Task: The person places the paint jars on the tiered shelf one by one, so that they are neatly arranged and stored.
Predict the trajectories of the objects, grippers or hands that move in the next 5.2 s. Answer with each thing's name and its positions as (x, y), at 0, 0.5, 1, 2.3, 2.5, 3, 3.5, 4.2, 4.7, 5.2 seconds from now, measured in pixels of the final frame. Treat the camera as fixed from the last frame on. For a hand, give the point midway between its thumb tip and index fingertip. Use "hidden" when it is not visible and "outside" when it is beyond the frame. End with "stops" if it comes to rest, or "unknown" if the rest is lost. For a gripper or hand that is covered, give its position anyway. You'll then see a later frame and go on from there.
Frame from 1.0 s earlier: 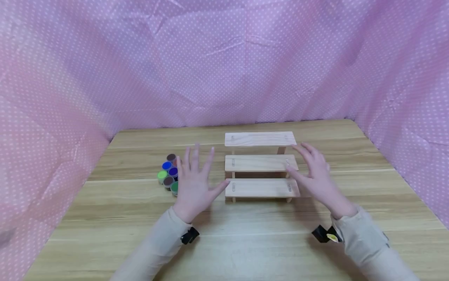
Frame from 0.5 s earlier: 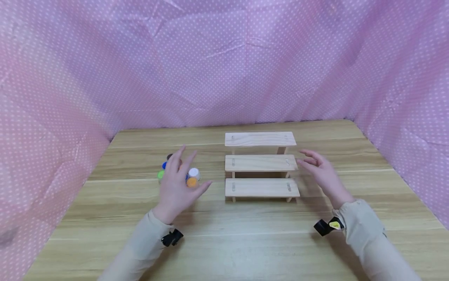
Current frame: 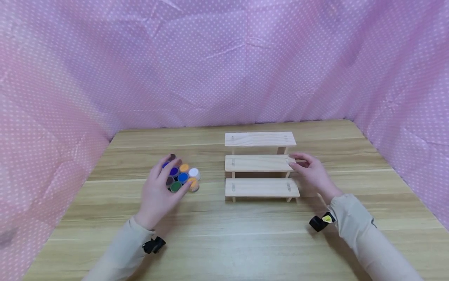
dark green paint jar: (176, 188) (176, 188) (176, 188) (178, 190) (179, 190) (181, 192) (186, 199) (189, 198) (195, 187) (208, 171)
left hand: (182, 174) (171, 183) (177, 194) (178, 192) (178, 192) (180, 193) (186, 201) (188, 198) (195, 188) (208, 169)

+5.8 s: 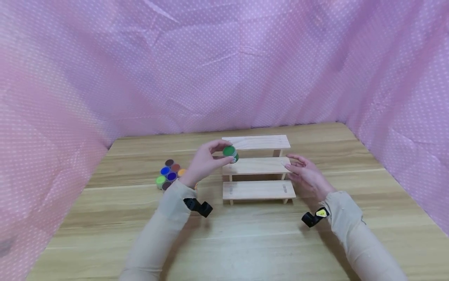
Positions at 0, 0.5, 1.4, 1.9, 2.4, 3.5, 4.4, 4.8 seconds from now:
dark green paint jar: (231, 154) (251, 140) (269, 137) (274, 137) stops
left hand: (232, 152) (254, 138) (272, 135) (278, 135) (280, 135) (271, 127) (233, 138) (216, 150)

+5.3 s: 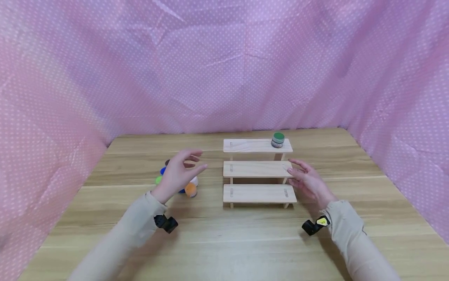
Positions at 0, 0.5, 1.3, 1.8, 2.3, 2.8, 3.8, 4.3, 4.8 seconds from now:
orange paint jar: (191, 190) (191, 190) (191, 190) (191, 190) (194, 193) (197, 197) (199, 203) stops
left hand: (203, 160) (198, 174) (192, 186) (192, 188) (195, 192) (196, 196) (199, 205) stops

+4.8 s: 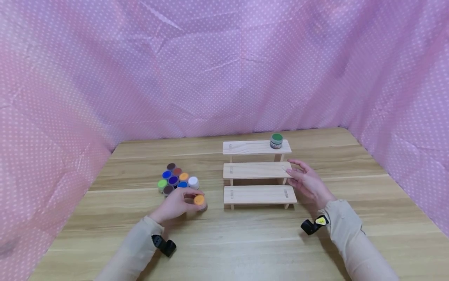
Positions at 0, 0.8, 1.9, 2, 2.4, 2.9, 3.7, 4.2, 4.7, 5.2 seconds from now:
orange paint jar: (201, 202) (201, 187) (216, 159) (218, 157) (227, 152) (241, 145) (254, 142) (262, 142) stops
left hand: (202, 204) (203, 187) (217, 158) (220, 156) (229, 151) (244, 145) (257, 140) (265, 141) stops

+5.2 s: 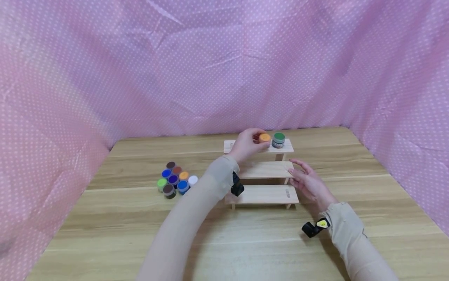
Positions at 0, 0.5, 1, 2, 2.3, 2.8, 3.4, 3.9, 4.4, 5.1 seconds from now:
left hand: (268, 139) (268, 139) (265, 134) (246, 142) (242, 146) (237, 152) (222, 164) (205, 172) (190, 175) (184, 183)

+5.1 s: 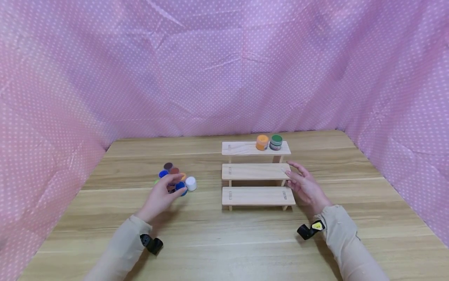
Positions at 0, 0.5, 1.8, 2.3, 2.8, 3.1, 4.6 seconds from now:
medium blue paint jar: (181, 188) (181, 188) (181, 189) (183, 192) (185, 197) (188, 200) (190, 203)
left hand: (182, 183) (181, 187) (182, 188) (181, 190) (184, 197) (186, 198) (189, 202)

